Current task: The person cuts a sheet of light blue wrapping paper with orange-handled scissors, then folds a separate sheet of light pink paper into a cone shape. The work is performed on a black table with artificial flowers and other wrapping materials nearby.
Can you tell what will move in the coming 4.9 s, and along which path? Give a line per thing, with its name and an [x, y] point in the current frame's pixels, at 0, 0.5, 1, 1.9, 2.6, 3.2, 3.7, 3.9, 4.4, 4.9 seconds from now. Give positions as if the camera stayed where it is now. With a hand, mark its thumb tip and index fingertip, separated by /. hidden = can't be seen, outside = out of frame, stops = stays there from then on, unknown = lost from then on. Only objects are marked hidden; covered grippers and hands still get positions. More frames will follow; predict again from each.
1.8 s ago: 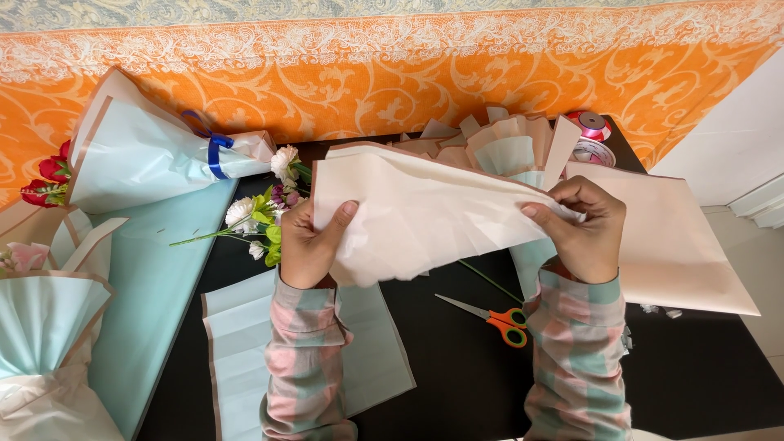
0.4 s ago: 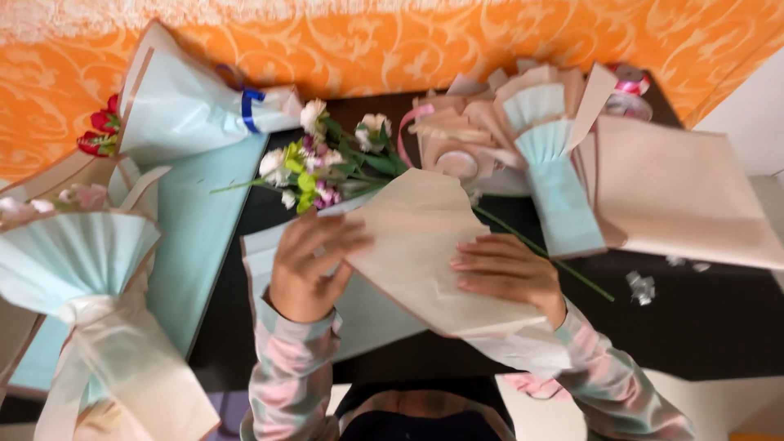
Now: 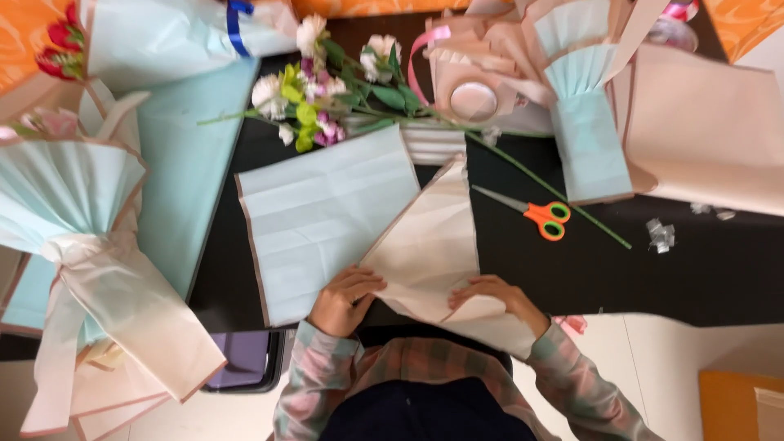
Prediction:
light pink wrapping paper sheet: [431, 257] [430, 241] [439, 248] [448, 250] [446, 247] [438, 239] [437, 237] [438, 234] [447, 231] [451, 240]
left hand: [375, 288]/[385, 285] [360, 276]/[365, 270] [351, 268]/[353, 261] [391, 285]/[387, 286] [391, 273]/[386, 277] [391, 270]/[386, 276] [396, 271]/[386, 260] [425, 281]/[414, 259] [423, 272]/[423, 270] [418, 273]/[415, 270]
right hand: [468, 321]/[455, 308] [465, 262]/[465, 260] [473, 267]/[475, 271] [477, 269]/[489, 290] [479, 234]/[497, 226] [433, 269]/[433, 230] [446, 246]/[449, 207] [446, 246]/[449, 206] [463, 260]/[462, 223] [475, 268]/[467, 263]

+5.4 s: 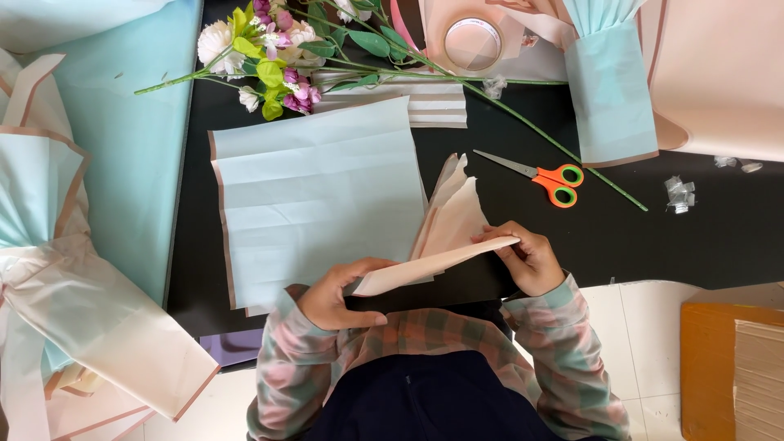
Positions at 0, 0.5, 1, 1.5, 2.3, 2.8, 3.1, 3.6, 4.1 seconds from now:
light pink wrapping paper sheet: [443, 239] [432, 236] [430, 239] [437, 232] [435, 231] [439, 237] [441, 239] [443, 236] [477, 268]
left hand: [388, 314]/[399, 266] [405, 254]/[408, 248] [417, 252]/[405, 227] [422, 248]/[397, 216] [426, 232]/[404, 216] [411, 253]/[396, 250] [412, 251]/[402, 251] [424, 258]/[402, 231] [442, 264]/[451, 273]
right hand: [493, 241]/[485, 246] [476, 264]/[474, 257] [470, 251]/[476, 250] [474, 248]/[479, 258] [462, 250]/[467, 245] [473, 246]/[474, 232] [475, 248]/[473, 233] [477, 248]/[475, 229] [489, 279]/[506, 229]

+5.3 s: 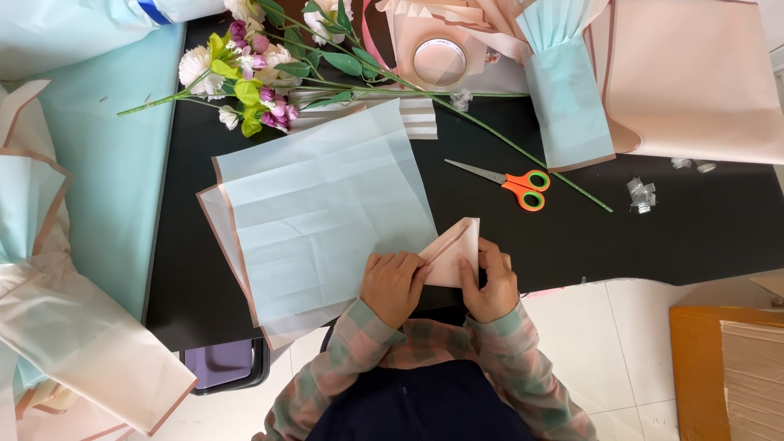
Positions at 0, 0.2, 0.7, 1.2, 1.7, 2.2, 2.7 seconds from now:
left hand: [430, 265]/[422, 269] [432, 262]/[422, 267] [433, 260]/[422, 268] [450, 281]/[427, 262] [428, 280]/[443, 270] [444, 277]/[451, 275] [445, 281]/[447, 269]
right hand: [462, 261]/[471, 242] [463, 258]/[472, 234] [455, 258]/[481, 243] [445, 287]/[458, 253] [468, 273]/[461, 262] [468, 277]/[467, 275] [472, 277]/[468, 274]

